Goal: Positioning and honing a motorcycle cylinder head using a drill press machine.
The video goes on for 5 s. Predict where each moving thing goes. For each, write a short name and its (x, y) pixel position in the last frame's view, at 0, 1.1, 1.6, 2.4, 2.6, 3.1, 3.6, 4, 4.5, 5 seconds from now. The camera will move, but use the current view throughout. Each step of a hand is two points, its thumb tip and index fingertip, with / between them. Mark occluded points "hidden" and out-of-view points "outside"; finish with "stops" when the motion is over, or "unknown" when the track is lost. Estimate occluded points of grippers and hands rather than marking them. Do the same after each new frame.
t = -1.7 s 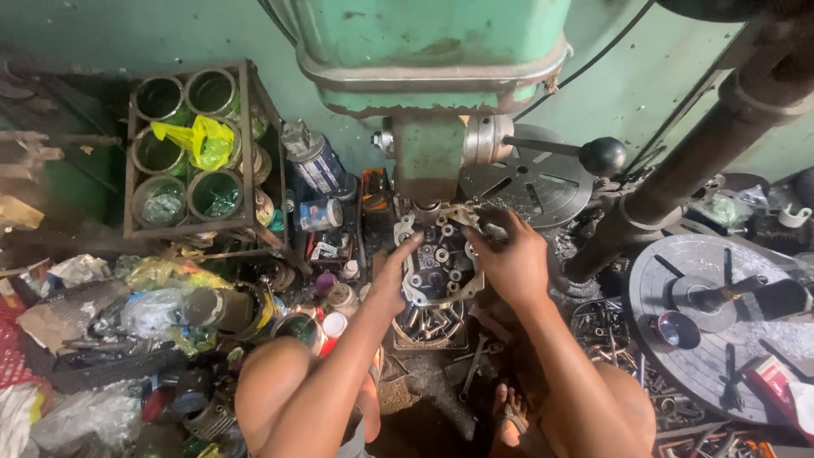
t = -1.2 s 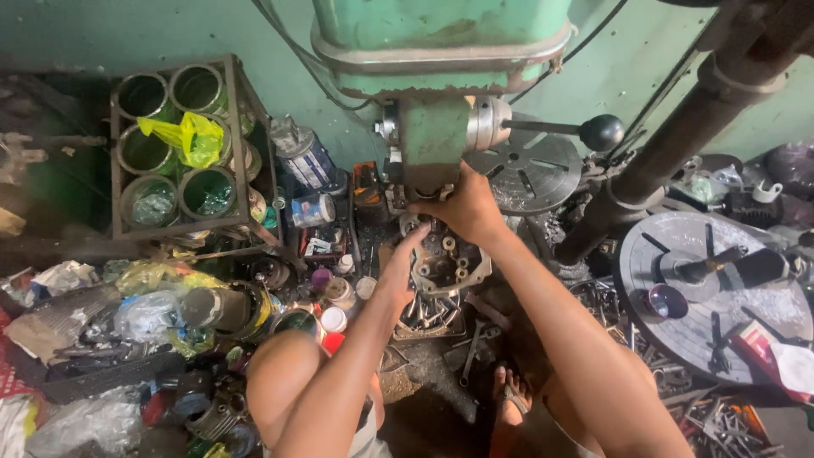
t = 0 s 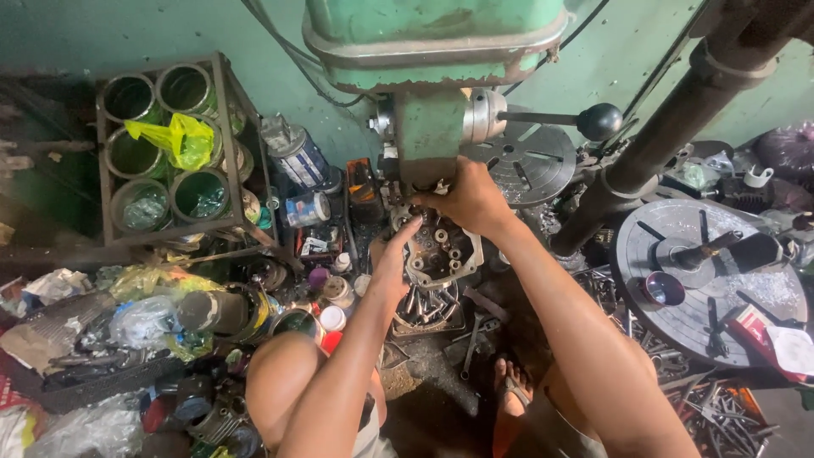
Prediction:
left hand: (430, 226)/(402, 239) (429, 214)/(405, 226) (425, 223)/(405, 235) (417, 224)/(399, 233) (418, 223)/(399, 230) (419, 223)/(399, 232) (418, 220)/(398, 228) (410, 229)/(395, 236) stops
right hand: (414, 195)/(436, 174) (403, 198)/(434, 179) (401, 193)/(426, 183) (406, 202)/(420, 182) (402, 205)/(427, 181) (397, 200)/(429, 180) (402, 203)/(426, 187) (408, 211)/(414, 184) (408, 207)/(414, 185) (412, 203)/(422, 183)

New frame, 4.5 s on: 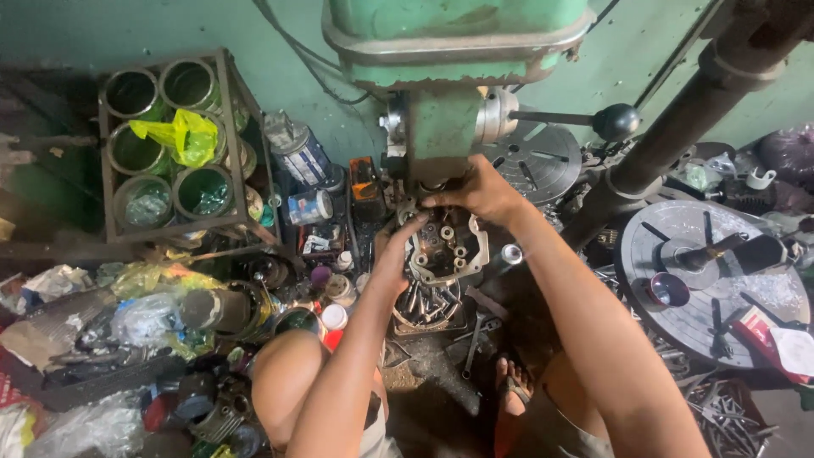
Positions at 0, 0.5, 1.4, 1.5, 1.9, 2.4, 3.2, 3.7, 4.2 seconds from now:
left hand: (420, 227)/(406, 231) (421, 227)/(402, 232) (432, 214)/(397, 226) (433, 213)/(398, 224) (422, 226)/(402, 228) (421, 227)/(401, 229) (413, 225)/(399, 227) (418, 217)/(404, 217) (430, 206)/(422, 204)
right hand: (417, 204)/(422, 182) (421, 200)/(431, 180) (424, 208)/(427, 179) (420, 208)/(431, 180) (461, 223)/(460, 208) (446, 212)/(452, 211) (457, 183)/(469, 163) (462, 170)/(472, 154) (468, 186)/(475, 168)

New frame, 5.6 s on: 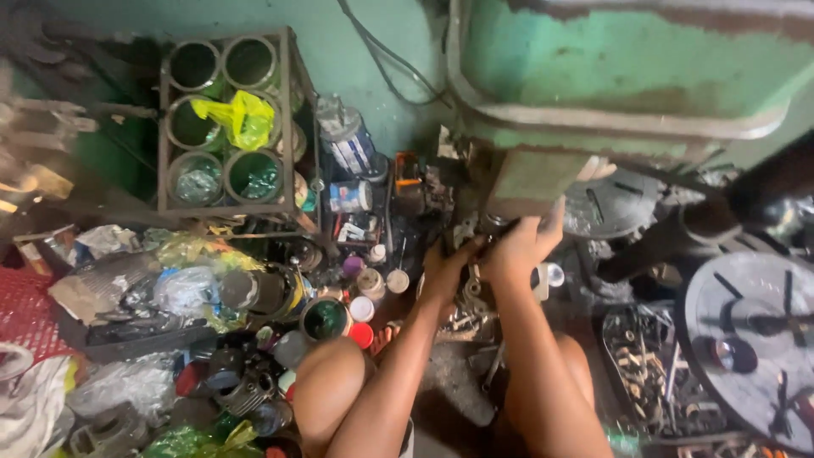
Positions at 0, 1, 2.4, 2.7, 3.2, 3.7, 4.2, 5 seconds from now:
small metal chuck key: hidden hidden (543, 329) (538, 302) (555, 332) (577, 310) (513, 286) (489, 252)
left hand: (488, 233)/(466, 229) (496, 249)/(472, 251) (499, 237)/(457, 234) (487, 240)/(453, 240) (486, 234)/(445, 235) (488, 266)/(486, 261) (524, 298)/(520, 301) (493, 268)/(484, 271)
right hand: (533, 202)/(561, 179) (481, 395)/(474, 395) (554, 317)/(540, 321) (563, 286)/(552, 292) (582, 303)/(573, 314) (585, 297)/(591, 295) (561, 228)/(549, 223) (502, 245)/(512, 249)

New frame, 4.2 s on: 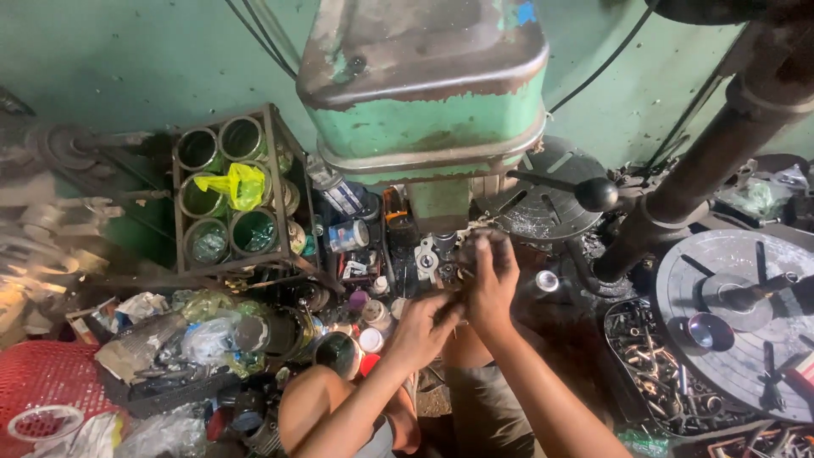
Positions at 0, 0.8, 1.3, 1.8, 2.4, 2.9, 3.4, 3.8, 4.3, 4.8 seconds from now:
small metal chuck key: (455, 295) (445, 269) (440, 266) (441, 260) (447, 255) (444, 260) stops
left hand: (466, 304)/(468, 308) (449, 283)/(445, 286) (449, 273)/(445, 275) (447, 274)/(443, 282) (446, 276)/(442, 288) (447, 276)/(445, 277) (442, 276)/(437, 289) (448, 265)/(441, 280) (445, 270)/(445, 279) (449, 280)/(445, 288)
right hand: (483, 240)/(477, 237) (450, 262)/(462, 264) (468, 211)/(469, 185) (472, 212)/(469, 189) (474, 217)/(468, 205) (474, 224)/(473, 202) (473, 213)/(478, 192) (476, 216)/(473, 201) (468, 223)/(466, 204) (465, 211)/(456, 190)

